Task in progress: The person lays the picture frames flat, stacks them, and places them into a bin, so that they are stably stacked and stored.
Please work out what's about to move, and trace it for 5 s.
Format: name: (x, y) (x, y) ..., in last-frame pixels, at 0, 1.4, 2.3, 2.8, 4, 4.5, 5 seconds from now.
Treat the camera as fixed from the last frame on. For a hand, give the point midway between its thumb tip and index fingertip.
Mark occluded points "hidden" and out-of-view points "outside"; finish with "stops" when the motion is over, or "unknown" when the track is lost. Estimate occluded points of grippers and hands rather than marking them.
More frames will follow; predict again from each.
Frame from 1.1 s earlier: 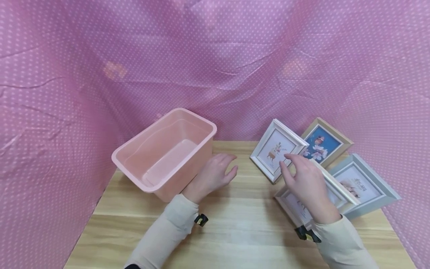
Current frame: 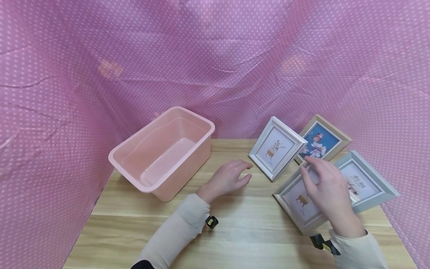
cream picture frame with deer print: (312, 196) (312, 196) (314, 194) (314, 194) (305, 189) (301, 189) (292, 188)
left hand: (249, 171) (270, 182) (280, 186) (281, 185) (272, 179) (268, 178) (261, 176)
right hand: (300, 164) (339, 179) (347, 193) (349, 193) (346, 189) (344, 189) (330, 190)

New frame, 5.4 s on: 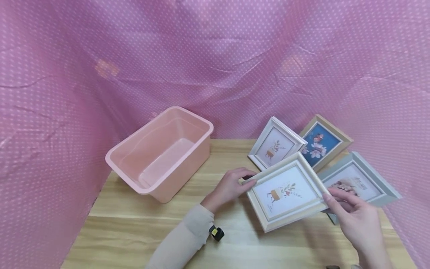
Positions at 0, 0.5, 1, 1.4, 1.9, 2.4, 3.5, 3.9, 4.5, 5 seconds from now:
cream picture frame with deer print: (285, 191) (283, 191) (279, 190) (275, 189) (272, 189) (271, 190) (258, 194) stops
left hand: (255, 178) (253, 176) (248, 175) (242, 175) (239, 177) (238, 178) (232, 188) (230, 189) (230, 186) (228, 184)
right hand: (324, 193) (322, 193) (317, 190) (311, 187) (310, 187) (310, 188) (295, 185) (290, 184) stops

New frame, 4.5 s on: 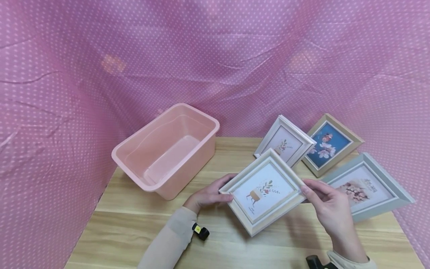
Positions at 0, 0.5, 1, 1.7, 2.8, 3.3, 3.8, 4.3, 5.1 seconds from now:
cream picture frame with deer print: (262, 192) (263, 191) (263, 190) (255, 187) (251, 182) (249, 182) (247, 183) (247, 185) (243, 188)
left hand: (235, 185) (233, 183) (227, 184) (219, 179) (215, 174) (213, 170) stops
right hand: (299, 183) (299, 183) (298, 182) (289, 185) (285, 187) (281, 190) (278, 196) (276, 198) (268, 205)

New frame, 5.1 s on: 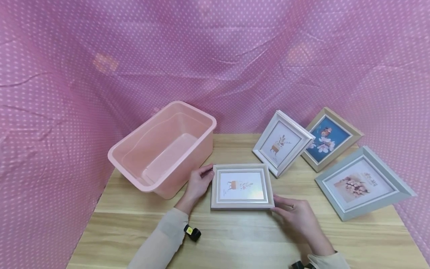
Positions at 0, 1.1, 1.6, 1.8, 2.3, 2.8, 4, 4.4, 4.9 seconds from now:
left hand: (211, 168) (214, 169) (214, 168) (214, 168) (215, 166) (212, 163) (218, 162) (221, 162) (223, 162)
right hand: (267, 203) (269, 202) (270, 199) (270, 199) (269, 199) (271, 193) (293, 171) (299, 164) (303, 160)

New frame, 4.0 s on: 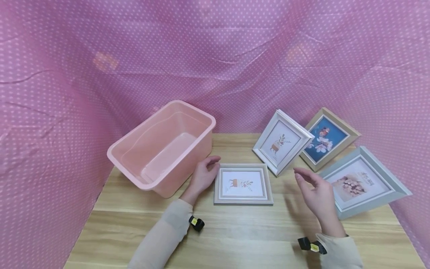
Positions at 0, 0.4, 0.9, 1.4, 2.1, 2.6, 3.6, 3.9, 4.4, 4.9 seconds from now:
left hand: (217, 161) (220, 161) (222, 161) (226, 159) (233, 155) (239, 154) (242, 152) (243, 151) (244, 148) (246, 145)
right hand: (292, 171) (298, 164) (301, 159) (305, 154) (312, 144) (313, 137) (305, 135) (306, 134) (310, 127) (313, 125)

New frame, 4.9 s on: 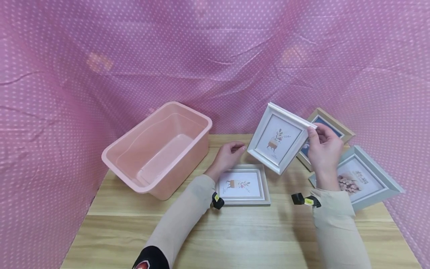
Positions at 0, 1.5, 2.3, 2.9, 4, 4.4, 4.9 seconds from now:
white picture frame with deer print: (277, 138) (272, 147) (264, 154) (262, 156) (261, 158) (262, 156) (263, 155)
left hand: (242, 146) (240, 148) (234, 150) (233, 150) (232, 156) (231, 161) (229, 169)
right hand: (308, 125) (304, 127) (297, 131) (292, 133) (290, 135) (293, 134) (295, 133)

